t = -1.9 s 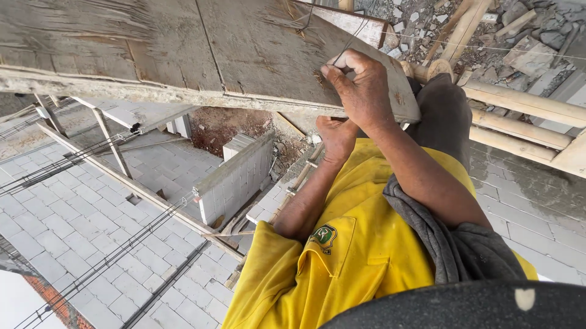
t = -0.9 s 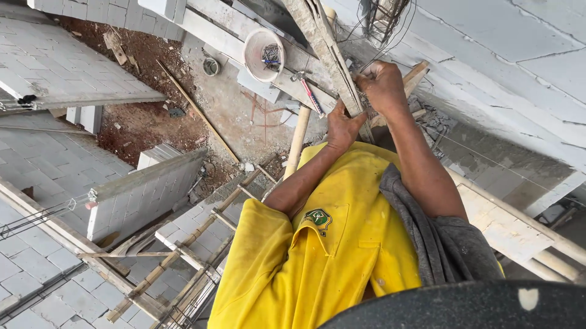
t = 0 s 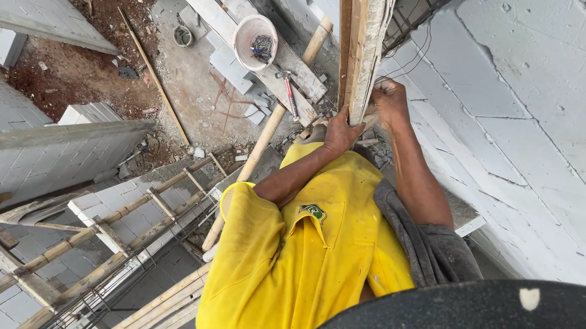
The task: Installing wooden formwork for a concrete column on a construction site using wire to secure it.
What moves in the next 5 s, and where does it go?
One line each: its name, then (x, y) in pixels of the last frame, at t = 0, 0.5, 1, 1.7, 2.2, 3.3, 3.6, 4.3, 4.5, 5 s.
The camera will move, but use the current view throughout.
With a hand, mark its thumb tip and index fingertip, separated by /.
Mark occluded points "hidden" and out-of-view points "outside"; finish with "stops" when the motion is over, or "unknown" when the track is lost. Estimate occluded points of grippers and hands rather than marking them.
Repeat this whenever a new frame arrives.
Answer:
wooden formwork panel: (361, 50) (374, 44) (408, 27) (363, 51) (291, 29) (273, 4) (262, 3) (268, 4) (267, 5) (264, 0)
thin tie wire: (401, 69) (413, 53) (439, 59) (402, 59) (346, 62) (348, 37) (341, 38) (338, 47) (340, 46) (345, 48)
left hand: (364, 125)/(354, 108) (370, 124)/(358, 102) (378, 119)/(365, 90) (362, 119)/(339, 88) (342, 106)/(332, 90) (340, 100)/(326, 87) (338, 102)/(322, 91) (341, 102)/(333, 80) (341, 102)/(333, 85) (340, 95)/(329, 72)
right hand: (366, 85)/(363, 86) (379, 82)/(374, 86) (389, 79)/(390, 82) (362, 87)/(355, 87) (337, 75)/(337, 75) (347, 69)/(342, 69) (345, 67)/(342, 67) (340, 75)/(338, 70) (342, 71)/(341, 71) (344, 64)/(343, 64)

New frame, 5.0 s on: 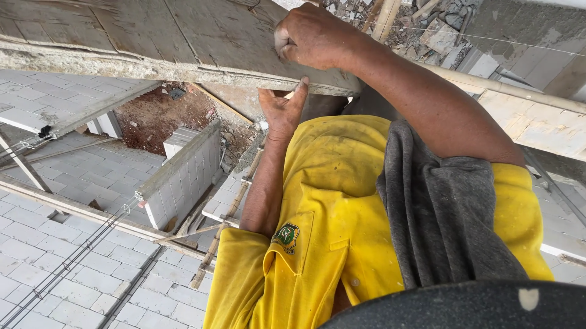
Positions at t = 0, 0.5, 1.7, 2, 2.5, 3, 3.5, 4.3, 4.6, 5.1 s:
wooden formwork panel: (179, 46) (167, 48) (197, 34) (197, 34) (208, 31) (252, 30) (292, 24) (308, 26) (304, 22) (300, 9)
thin tie wire: (277, 38) (270, 39) (292, 36) (291, 35) (302, 39) (312, 49) outside (308, 73) (306, 72) (307, 77)
left hand: (306, 83)/(283, 65) (301, 86)/(279, 70) (316, 80)/(296, 65) (321, 80)/(308, 67) (325, 79)/(307, 65) (329, 74)/(308, 55) (324, 79)/(313, 60) (305, 76)/(306, 74) (297, 82)/(298, 74) (306, 87)/(297, 78)
right hand: (286, 55)/(286, 55) (280, 54)/(279, 55) (299, 50)/(299, 48) (303, 49)/(302, 51) (316, 44)/(304, 40) (323, 61)/(313, 46) (299, 64)/(314, 50) (311, 72)/(326, 61) (311, 70)/(326, 58) (313, 67)/(320, 51)

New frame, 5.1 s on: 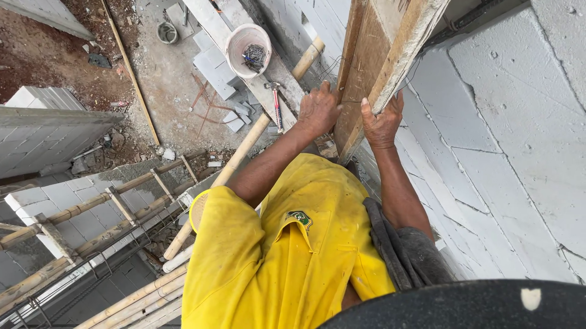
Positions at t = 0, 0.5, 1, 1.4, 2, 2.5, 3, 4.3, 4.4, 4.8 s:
wooden formwork panel: (385, 57) (383, 48) (383, 34) (382, 32) (381, 30) (387, 32) (394, 8) outside (374, 3) (379, 19)
thin tie wire: (348, 102) (355, 102) (363, 130) (369, 130) (335, 75) (320, 64) (333, 28) hidden hidden hidden
left hand: (343, 108)/(338, 98) (342, 105)/(338, 107) (363, 146)/(359, 143) (378, 136)/(375, 130) (328, 74)/(326, 74) (299, 63)/(300, 65) (314, 7)/(318, 9) outside outside outside
right hand: (363, 99)/(371, 92) (365, 99)/(371, 92) (367, 97)/(374, 91) (367, 98)/(375, 97) (369, 96)/(375, 94) (374, 93)/(380, 92) (376, 93)/(382, 90) (360, 105)/(382, 82) (362, 106)/(395, 88) (369, 108)/(390, 101)

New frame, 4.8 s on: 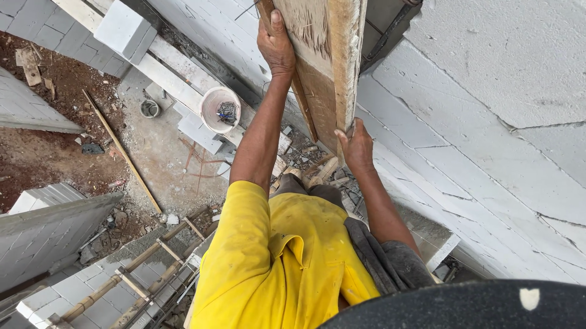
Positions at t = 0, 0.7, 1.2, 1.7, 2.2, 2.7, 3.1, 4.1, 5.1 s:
wooden formwork panel: (316, 59) (315, 46) (310, 13) outside outside outside outside outside outside
thin tie wire: hidden (335, 145) (320, 136) (310, 117) (307, 115) (305, 112) hidden hidden hidden
thin tie wire: (247, 11) outside outside outside outside outside outside outside outside
left hand: (275, 16)/(276, 6) (275, 14)/(275, 12) (273, 11)/(266, 8) (281, 11)/(270, 17) (285, 2)/(270, 13) outside/(272, 9) outside/(272, 6) outside/(277, 8) (302, 3)/(282, 9)
right hand: (336, 132)/(353, 120) (334, 132)/(340, 129) (314, 148)/(320, 153) (363, 96)/(381, 78) (279, 47)/(297, 50) (346, 101)/(339, 80) outside outside outside

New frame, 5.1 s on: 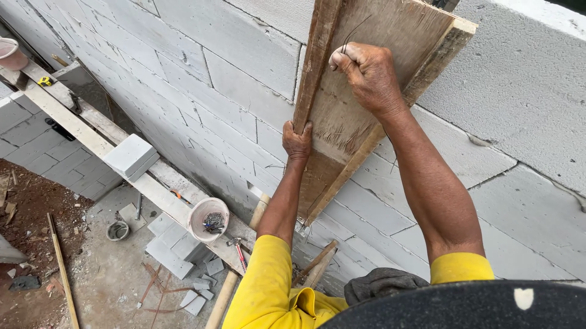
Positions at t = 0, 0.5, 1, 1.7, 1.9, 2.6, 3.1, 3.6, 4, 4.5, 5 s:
wooden formwork panel: (353, 101) (350, 104) (353, 101) (349, 96) (353, 101) (355, 95) (361, 102) (365, 104) (364, 105) (346, 113) (343, 117)
thin tie wire: (348, 41) (311, 80) (376, 108) (375, 100) (386, 96) (392, 83) (390, 83) (389, 77) (373, 74) (335, 80) (346, 79)
left hand: (313, 123)/(296, 126) (312, 121)/(297, 127) (315, 120)/(299, 122) (315, 114)/(298, 118) (316, 115)/(300, 119) (317, 114)/(291, 106) (349, 71)/(317, 46) (340, 55)/(346, 49) (369, 63)/(352, 51) (360, 66)/(342, 57) (355, 59)/(345, 67)
right hand: (332, 56)/(334, 66) (301, 85)/(305, 93) (299, 139)/(301, 136) (334, 145)/(336, 136) (378, 119)/(392, 99) (387, 83)/(376, 79) (385, 81)/(377, 77) (390, 72)/(379, 71) (380, 66)/(377, 73) (326, 65)/(337, 72) (389, 75)/(397, 71)

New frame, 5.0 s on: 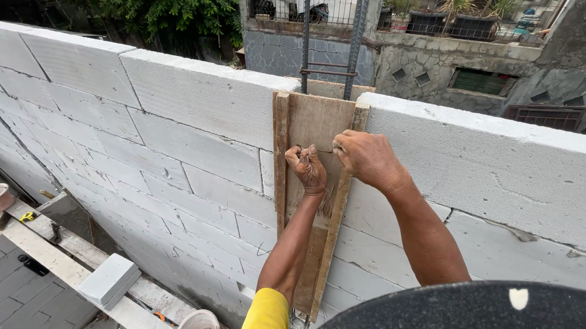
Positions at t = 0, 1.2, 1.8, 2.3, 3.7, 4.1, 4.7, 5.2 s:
wooden formwork panel: (313, 187) (313, 179) (317, 175) (314, 173) hidden (331, 198) (325, 169) (329, 166)
thin tie wire: (309, 160) (313, 166) (309, 164) (305, 163) hidden hidden (320, 123) (324, 127)
right hand: (337, 152)/(341, 149) (364, 92)/(362, 85) (362, 95)/(364, 92) (388, 129)/(391, 143) unknown

